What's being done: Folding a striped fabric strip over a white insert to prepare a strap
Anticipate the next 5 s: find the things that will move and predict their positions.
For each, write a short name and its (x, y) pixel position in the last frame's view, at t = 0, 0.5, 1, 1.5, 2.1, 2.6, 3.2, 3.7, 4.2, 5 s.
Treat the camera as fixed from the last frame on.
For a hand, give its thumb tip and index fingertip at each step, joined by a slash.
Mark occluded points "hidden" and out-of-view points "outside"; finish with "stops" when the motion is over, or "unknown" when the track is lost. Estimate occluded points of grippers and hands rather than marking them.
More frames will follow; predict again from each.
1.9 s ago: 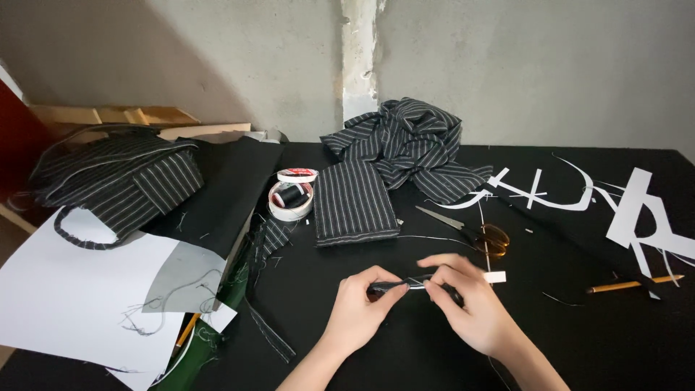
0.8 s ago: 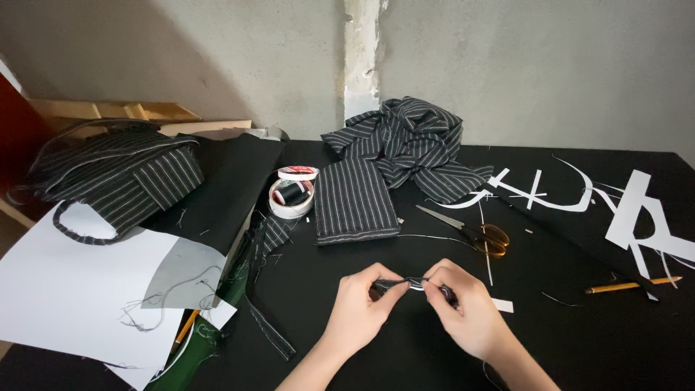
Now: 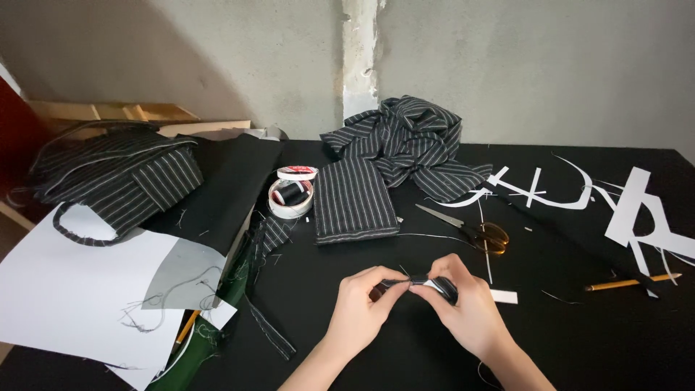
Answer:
striped fabric strip with white insert: (419, 281) (423, 300) (432, 294) (431, 294) (430, 291) (427, 310) (418, 306) (416, 306) (422, 312) (431, 302)
left hand: (406, 286)/(410, 281) (423, 303)/(425, 300) (415, 291)/(417, 293) (411, 291)/(413, 291) (412, 293)/(413, 286) (411, 304)/(415, 294) (409, 298)/(401, 255) (418, 298)/(419, 286) (426, 315)/(420, 304) (424, 304)/(412, 275)
right hand: (414, 290)/(429, 282) (426, 281)/(421, 291) (534, 233)/(539, 248) (655, 190)/(653, 191) (620, 200)/(610, 201) (605, 222)/(595, 212) (395, 284)/(404, 287) (415, 266)/(423, 277) (421, 260)/(424, 274) (442, 247)/(446, 259)

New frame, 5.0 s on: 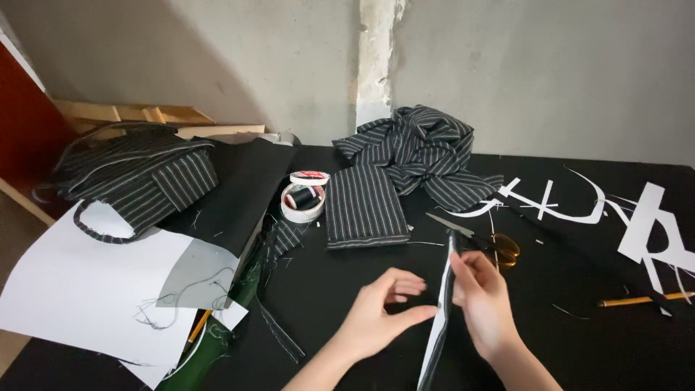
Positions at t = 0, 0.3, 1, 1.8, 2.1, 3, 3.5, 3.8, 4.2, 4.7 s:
striped fabric strip with white insert: (442, 315) (435, 323) (415, 323) (397, 299) (394, 300) (397, 301) (396, 299) (395, 299) (394, 297) (390, 296)
left hand: (435, 317)/(423, 287) (439, 322)/(424, 287) (419, 307)/(424, 297) (415, 302)/(421, 299) (419, 303)/(418, 302) (414, 302)/(417, 303) (411, 299)/(420, 284) (416, 301)/(422, 299) (415, 300)/(418, 304) (404, 293)/(406, 296)
right hand: (454, 259)/(458, 272) (441, 266)/(447, 282) (434, 302)/(427, 293) (427, 304)/(430, 308) (426, 305)/(429, 306) (432, 305)/(435, 307) (432, 303)/(434, 305) (431, 303)/(433, 305) (430, 302)/(433, 303) (426, 292)/(428, 286)

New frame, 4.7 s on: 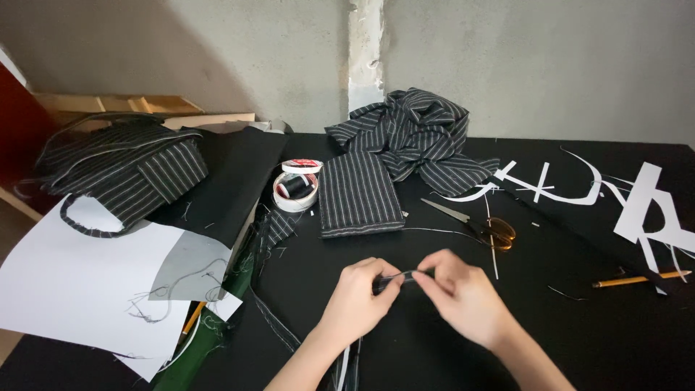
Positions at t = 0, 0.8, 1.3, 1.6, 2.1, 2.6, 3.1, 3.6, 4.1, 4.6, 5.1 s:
striped fabric strip with white insert: (386, 282) (378, 274) (380, 281) (380, 282) (380, 281) (389, 283) (386, 282) (380, 272) (374, 272) (357, 247) (336, 254)
left hand: (399, 280)/(402, 283) (400, 274)/(402, 278) (405, 281)/(407, 287) (405, 283)/(407, 288) (406, 281)/(403, 285) (404, 283)/(403, 281) (403, 281)/(401, 280) (398, 272)/(395, 274) (397, 272)/(394, 272) (370, 244)/(371, 248) (342, 226)/(344, 230)
right hand: (422, 278)/(424, 272) (441, 264)/(434, 268) (424, 281)/(434, 297) (424, 284)/(434, 299) (423, 278)/(432, 294) (414, 278)/(425, 291) (413, 278)/(419, 284) (458, 255)/(442, 247) (435, 275)/(419, 278) (545, 218)/(540, 220) (563, 217)/(553, 222)

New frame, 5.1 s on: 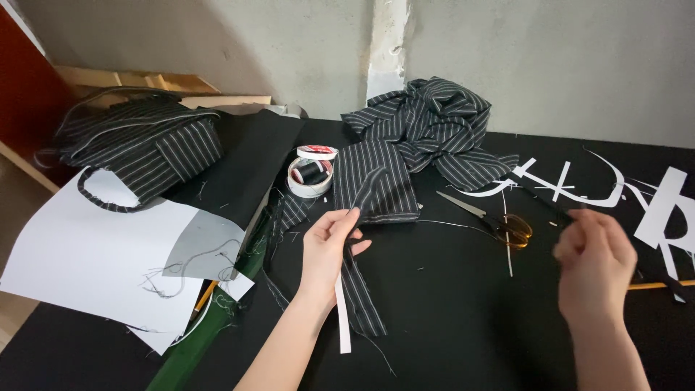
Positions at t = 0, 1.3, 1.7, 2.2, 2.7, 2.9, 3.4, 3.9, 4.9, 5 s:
striped fabric strip with white insert: (350, 239) (392, 266) (395, 265) (401, 268) (399, 261) (398, 260) (410, 267) (428, 278) (397, 261) (397, 261)
left hand: (357, 212)/(359, 215) (419, 268)/(420, 270) (418, 264)/(417, 267) (413, 267)/(408, 268) (412, 262)/(412, 260) (411, 260)/(413, 259) (418, 269)/(419, 270) (430, 280)/(432, 280) (417, 263)/(419, 268) (415, 260)/(416, 268)
right hand: (585, 214)/(575, 219) (435, 272)/(448, 290) (435, 269)/(448, 289) (425, 266)/(434, 279) (426, 271)/(419, 269) (423, 275)/(421, 268) (422, 277)/(436, 276) (439, 264)/(425, 264) (625, 222)/(609, 226) (633, 225)/(615, 231)

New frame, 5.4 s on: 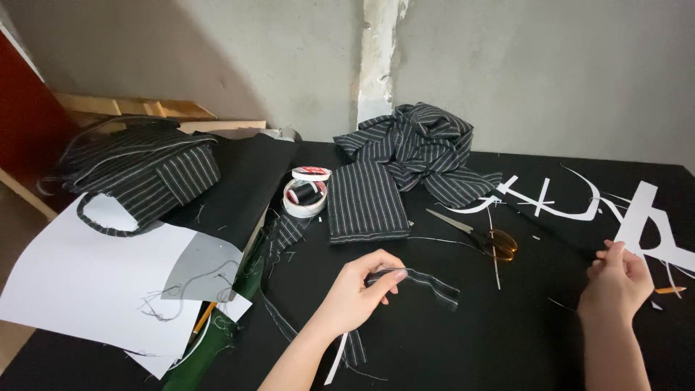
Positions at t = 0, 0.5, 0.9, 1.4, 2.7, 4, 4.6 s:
striped fabric strip with white insert: (386, 275) (402, 287) (451, 328) (489, 332) (500, 251) (456, 170) (451, 169)
left hand: (403, 273)/(405, 279) (431, 288)/(432, 292) (482, 337)/(479, 308) (504, 347)/(492, 339) (504, 254)/(505, 263) (474, 163)/(474, 152) (467, 162)/(468, 154)
right hand: (619, 243)/(603, 248) (562, 270)/(551, 261) (486, 317)/(482, 331) (539, 311)/(556, 346) (671, 295)/(616, 215) (494, 181)/(489, 188) (489, 177)/(479, 183)

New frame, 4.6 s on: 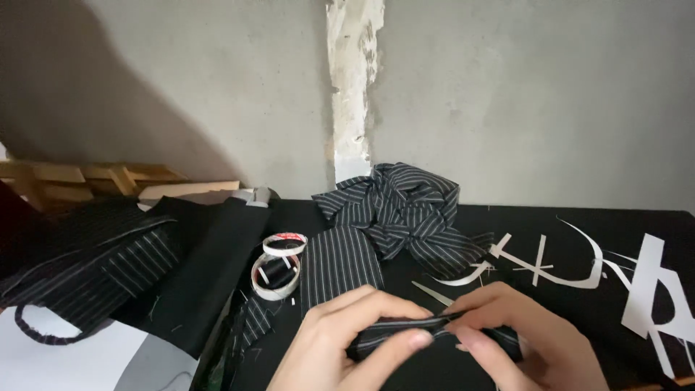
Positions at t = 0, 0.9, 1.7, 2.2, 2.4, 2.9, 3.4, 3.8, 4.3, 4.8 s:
striped fabric strip with white insert: (413, 328) (417, 365) (402, 333) (371, 327) (375, 324) outside outside outside outside outside
left hand: (427, 339)/(431, 320) (409, 372)/(414, 368) (370, 317)/(404, 313) (374, 333)/(378, 338) (356, 325)/(362, 327) outside outside outside outside outside
right hand: (463, 330)/(451, 338) (508, 359)/(477, 347) (461, 327)/(455, 327) outside/(673, 308) unknown

